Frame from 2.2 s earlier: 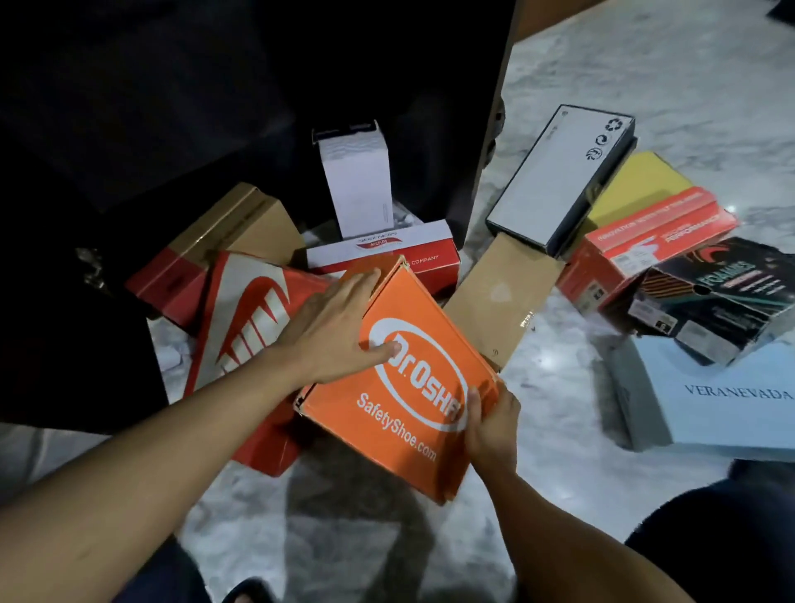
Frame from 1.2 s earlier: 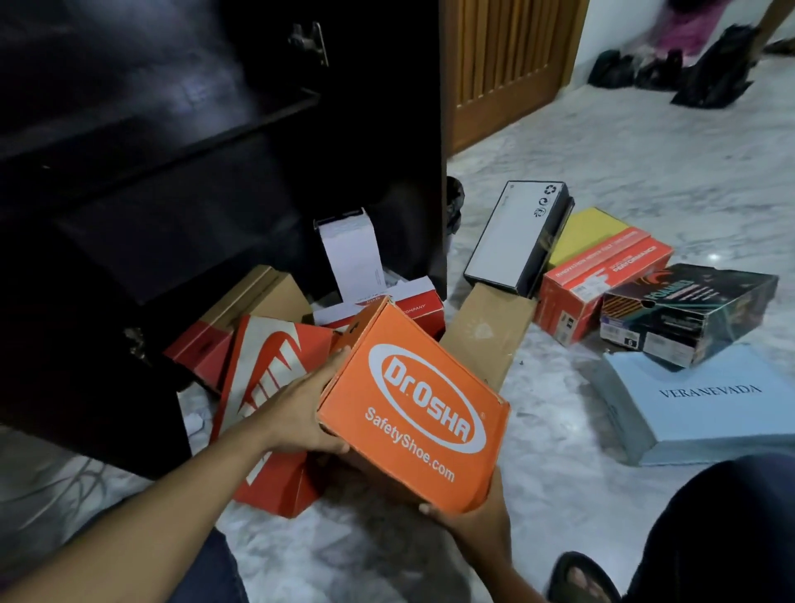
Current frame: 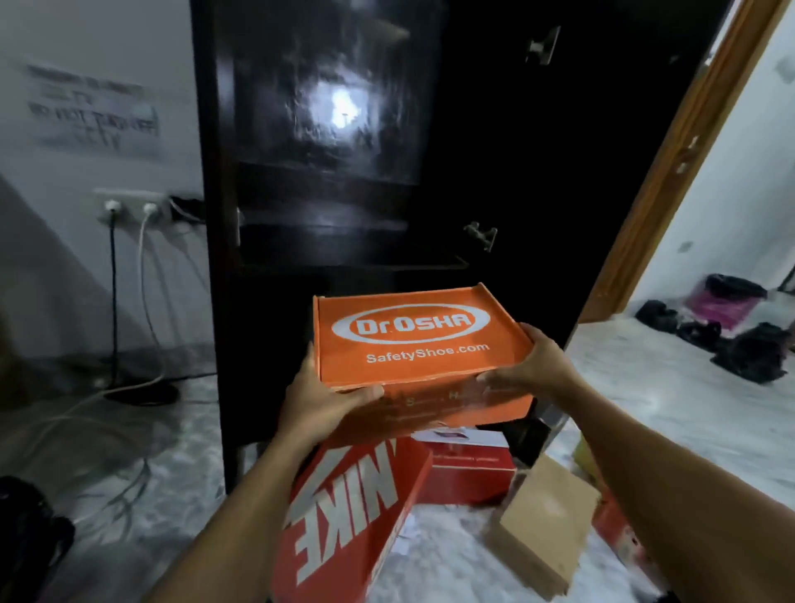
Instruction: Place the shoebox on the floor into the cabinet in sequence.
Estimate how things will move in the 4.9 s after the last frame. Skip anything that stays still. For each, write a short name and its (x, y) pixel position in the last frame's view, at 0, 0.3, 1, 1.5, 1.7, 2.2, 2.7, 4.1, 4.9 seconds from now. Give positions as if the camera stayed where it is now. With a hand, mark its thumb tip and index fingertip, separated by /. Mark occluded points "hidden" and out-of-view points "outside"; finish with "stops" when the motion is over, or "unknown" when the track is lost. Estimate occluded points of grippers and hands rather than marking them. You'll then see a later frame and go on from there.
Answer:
orange Dr.OSHA shoebox: (420, 358) (386, 342) (324, 317) (317, 357) (315, 354) (312, 348) (310, 344) (330, 356) (330, 356)
red Nike shoebox: (348, 510) (348, 510) (348, 510) (348, 510) (348, 510) (348, 510) (348, 510) (365, 501) (408, 457)
left hand: (391, 389)/(344, 339) (361, 361)/(322, 328) (299, 357)/(259, 332) (295, 375)/(256, 364) (295, 371)/(260, 365) (284, 371)/(251, 361) (291, 365)/(256, 351) outside/(307, 556) (398, 536)/(310, 500)
right hand: (477, 382)/(516, 327) (426, 353)/(446, 321) (359, 340)/(377, 305) (351, 366)/(366, 344) (349, 369)/(363, 346) (349, 356)/(364, 350) (353, 350)/(355, 341) (426, 510)/(403, 439) (464, 475)/(454, 406)

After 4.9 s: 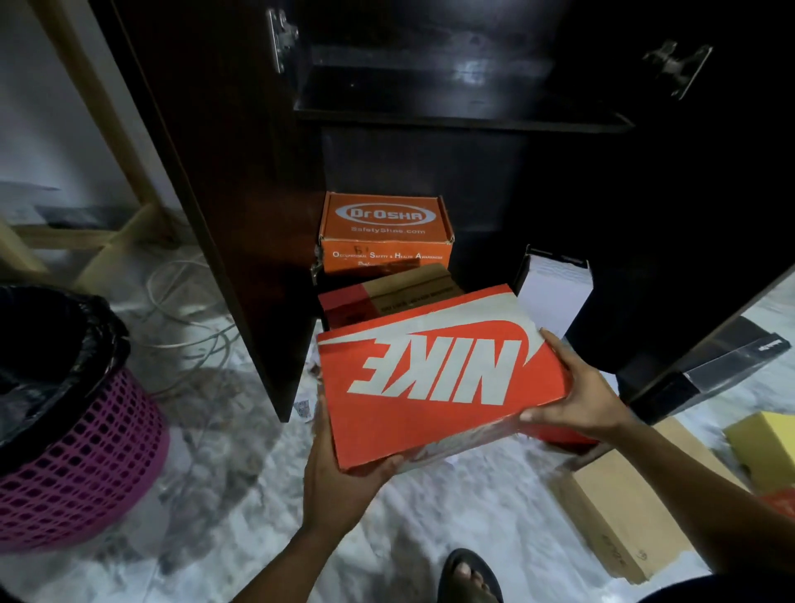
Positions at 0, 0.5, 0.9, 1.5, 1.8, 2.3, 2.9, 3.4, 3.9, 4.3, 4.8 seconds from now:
red Nike shoebox: (437, 377) (438, 218) (417, 200) (394, 184) stops
tan and red Skechers shoebox: (391, 293) (391, 293) (391, 293) (391, 293) (391, 293) (395, 320) (395, 331) (409, 312) (422, 254) (420, 197) (405, 179)
left hand: (407, 459)/(323, 388) (395, 235)/(345, 198) (376, 222)/(355, 200) (364, 225)/(327, 199) (364, 222)/(336, 200) (371, 290)/(350, 281) (356, 308)/(323, 317) (369, 289)/(354, 298) (396, 272)/(341, 232) (384, 186)/(339, 163) (371, 182)/(339, 166)
right hand: (520, 419)/(538, 329) (507, 245)/(524, 201) (458, 238)/(472, 215) (420, 219)/(458, 203) (421, 224)/(441, 194) (418, 284)/(423, 260) (429, 303)/(451, 273) (445, 271)/(464, 275) (475, 271)/(484, 238) (458, 193)/(474, 179) (446, 181)/(475, 161)

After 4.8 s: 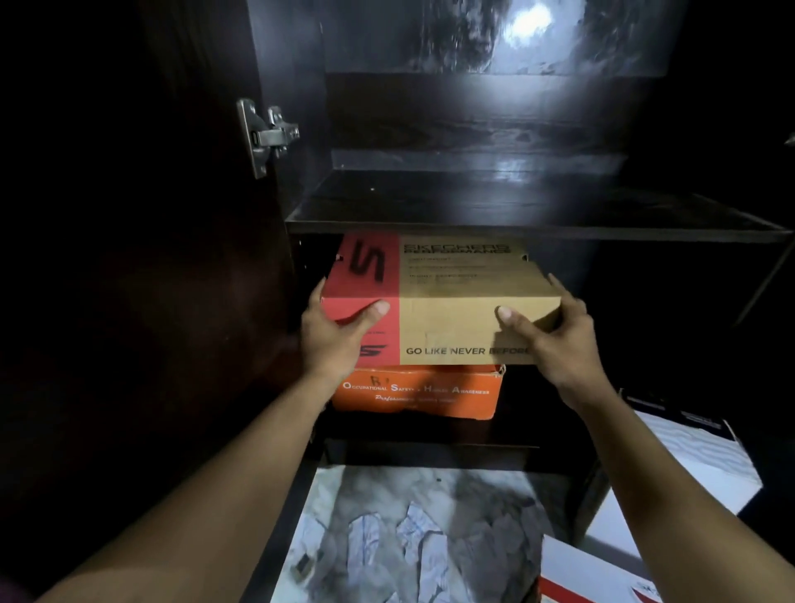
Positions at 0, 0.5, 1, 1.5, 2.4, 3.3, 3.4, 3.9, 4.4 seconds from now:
tan and red Skechers shoebox: (437, 305) (409, 273) (409, 276) (384, 276) stops
left hand: (388, 306)/(346, 282) (395, 294)/(358, 270) (408, 301)/(363, 265) (698, 311)/(578, 162) outside outside outside outside outside
right hand: (498, 308)/(538, 275) (452, 310)/(489, 274) (495, 318)/(535, 268) outside outside outside outside outside unknown

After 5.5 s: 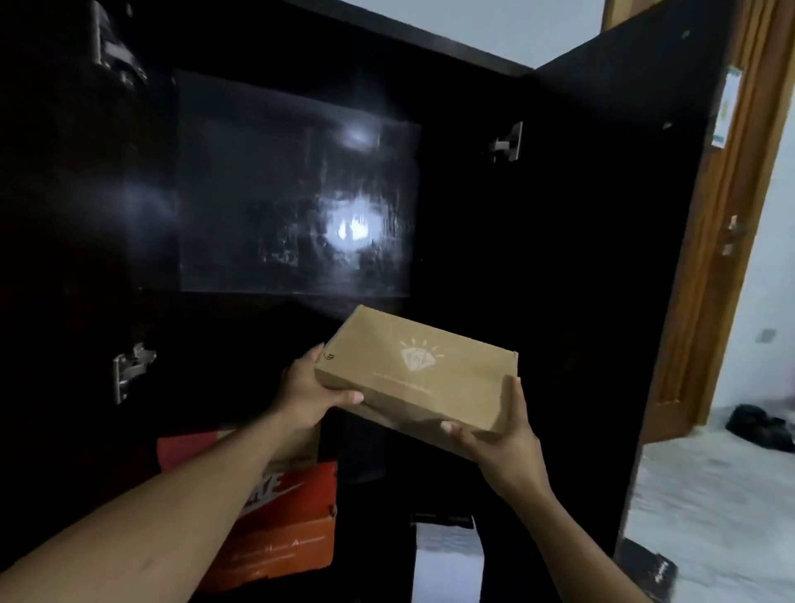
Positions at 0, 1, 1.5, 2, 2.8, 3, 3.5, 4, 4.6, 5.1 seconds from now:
tan shoebox with diamond logo: (419, 377) (424, 358) (421, 358) (427, 375) stops
white and red Skechers Arch Fit shoebox: outside outside outside outside outside outside outside (432, 591) (457, 335) (443, 325)
left hand: (357, 403)/(341, 356) (408, 375)/(397, 363) (413, 384)/(391, 359) (413, 600)/(375, 567) outside outside outside outside/(353, 537) (403, 320)/(377, 299) (441, 353)/(417, 319)
right hand: (445, 424)/(513, 370) (413, 419)/(435, 370) (440, 427)/(455, 390) outside outside outside outside outside/(526, 573) (471, 377)/(536, 358) (435, 377)/(455, 337)

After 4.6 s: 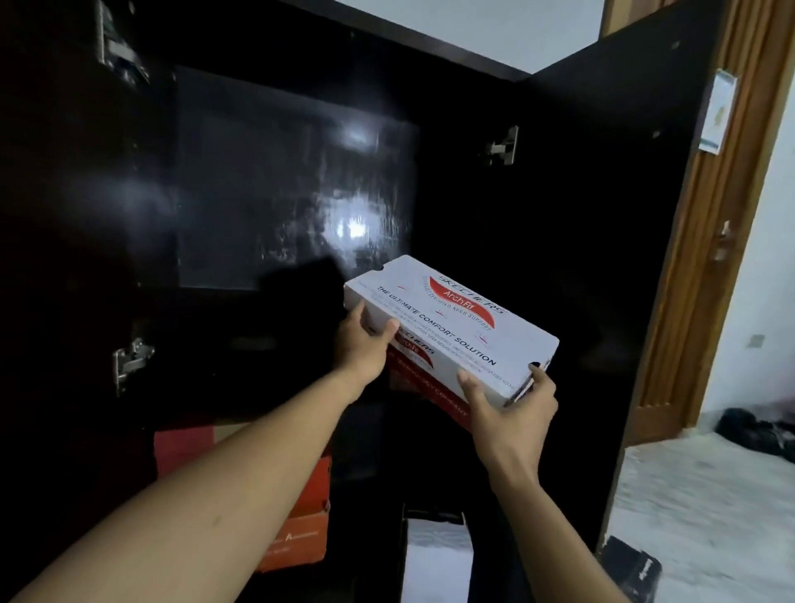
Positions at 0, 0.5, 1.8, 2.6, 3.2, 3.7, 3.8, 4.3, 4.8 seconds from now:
white and red Skechers Arch Fit shoebox: (450, 336) (438, 325) (426, 331) stops
black and white Skechers GoWalk shoebox: (436, 557) (436, 557) (434, 576) outside outside outside outside (412, 547) (470, 310)
left hand: (398, 320)/(373, 299) (435, 353)/(412, 319) (424, 548)/(417, 521) outside outside outside outside (380, 573)/(337, 521) (422, 281)/(371, 254)
right hand: (462, 376)/(526, 359) (429, 376)/(449, 337) (460, 567)/(461, 538) outside outside outside outside (459, 569)/(494, 504) (507, 337)/(567, 314)

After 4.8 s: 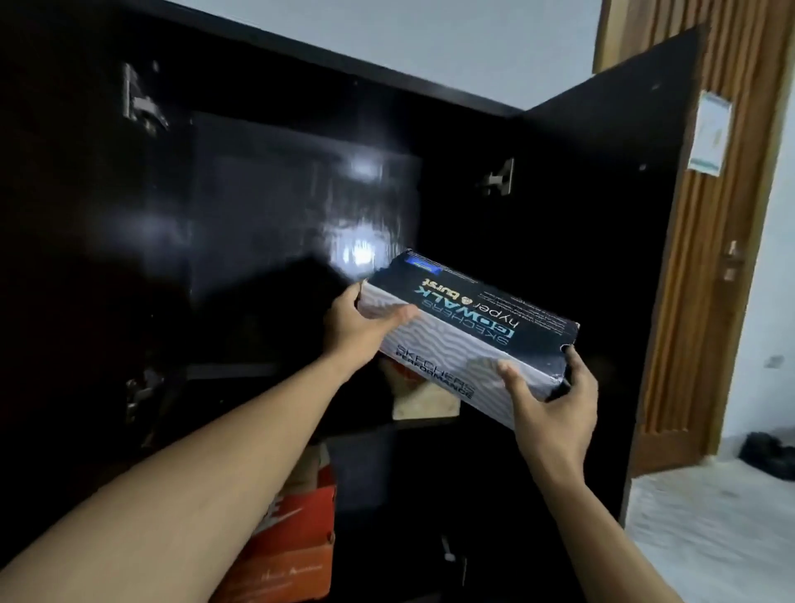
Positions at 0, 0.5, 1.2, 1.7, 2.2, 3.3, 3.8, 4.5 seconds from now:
black and white Skechers GoWalk shoebox: (467, 338) (458, 303) (433, 298) (433, 299) (433, 299) hidden hidden hidden
left hand: (419, 310)/(372, 284) (446, 284)/(436, 288) (425, 303)/(420, 296) (447, 342)/(432, 314) (657, 587)/(604, 502) unknown
right hand: (504, 365)/(563, 341) (467, 330)/(474, 306) (439, 325)/(441, 308) (491, 342)/(500, 318) (729, 543)/(742, 495) unknown

